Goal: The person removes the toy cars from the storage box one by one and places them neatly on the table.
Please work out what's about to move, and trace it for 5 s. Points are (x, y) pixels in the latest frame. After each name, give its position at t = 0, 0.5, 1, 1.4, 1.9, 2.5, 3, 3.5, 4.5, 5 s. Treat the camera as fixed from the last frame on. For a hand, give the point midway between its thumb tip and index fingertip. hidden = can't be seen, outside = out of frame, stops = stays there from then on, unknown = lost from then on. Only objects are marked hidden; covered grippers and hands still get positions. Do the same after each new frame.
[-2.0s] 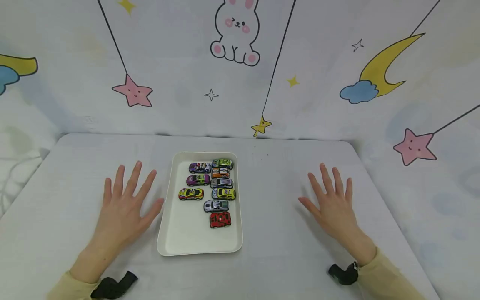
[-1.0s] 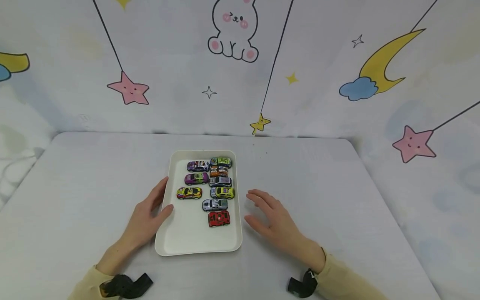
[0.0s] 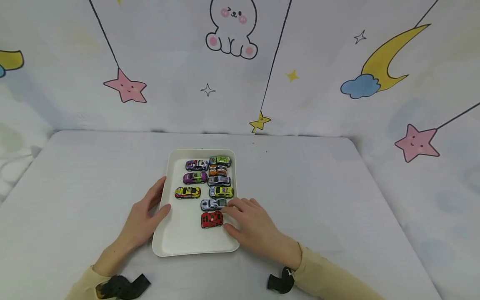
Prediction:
red toy car: (212, 219) (212, 220) (213, 220) (215, 220) (214, 220) (223, 211) (236, 201) (257, 183) (263, 170) (264, 167)
right hand: (223, 221) (218, 221) (220, 223) (222, 222) (221, 222) (232, 214) (246, 204) (266, 188) (270, 173) (271, 170)

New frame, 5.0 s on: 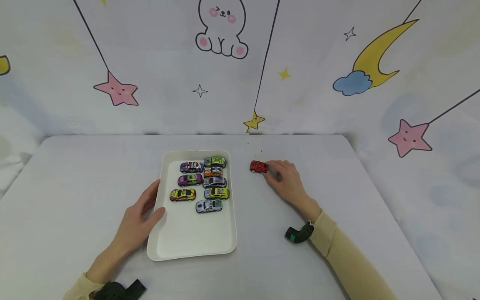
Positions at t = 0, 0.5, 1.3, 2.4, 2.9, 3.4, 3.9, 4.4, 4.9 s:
white toy car with green rear: (209, 206) (209, 206) (209, 206) (209, 206) (210, 210) (210, 210) (209, 209) (210, 202) (219, 193)
right hand: (266, 170) (267, 170) (246, 183) (217, 209) (219, 212) (218, 214) (216, 212) (220, 206) (230, 198)

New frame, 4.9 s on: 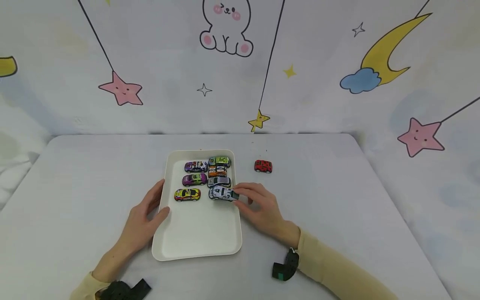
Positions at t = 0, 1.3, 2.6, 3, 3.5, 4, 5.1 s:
white toy car with green rear: (223, 193) (260, 176) stops
right hand: (235, 198) (269, 180) (274, 177) (275, 176) (273, 176) (244, 196) (224, 195)

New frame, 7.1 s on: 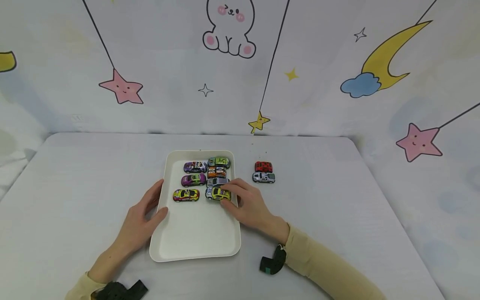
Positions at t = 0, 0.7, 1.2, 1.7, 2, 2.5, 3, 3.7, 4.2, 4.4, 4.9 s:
yellow and white toy car: (217, 193) (234, 185) (249, 186) (260, 189) (261, 192) (264, 191) (264, 190) (265, 187) stops
right hand: (222, 196) (238, 188) (254, 187) (264, 191) (266, 193) (268, 192) (268, 191) (270, 189) (272, 187) (272, 186) (248, 200)

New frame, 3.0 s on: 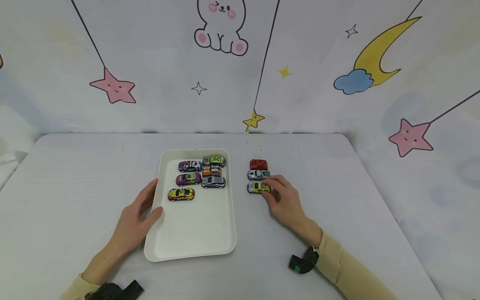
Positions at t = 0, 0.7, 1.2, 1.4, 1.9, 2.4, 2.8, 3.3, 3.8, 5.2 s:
silver toy car: (213, 182) (213, 182) (213, 182) (213, 182) (213, 182) (213, 182) (213, 182) (213, 183) (214, 188) (224, 180)
right hand: (264, 188) (265, 187) (267, 184) (267, 184) (243, 198) (226, 204) (221, 192) (217, 185) (217, 190) (230, 184)

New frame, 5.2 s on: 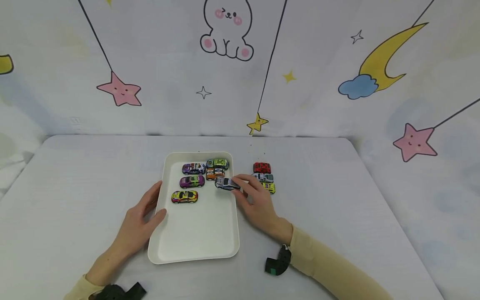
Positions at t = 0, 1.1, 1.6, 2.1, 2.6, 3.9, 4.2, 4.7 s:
silver toy car: (227, 183) (262, 177) (282, 170) stops
right hand: (233, 187) (271, 177) (288, 169) (289, 169) (288, 169) (249, 187) (227, 187) (215, 173)

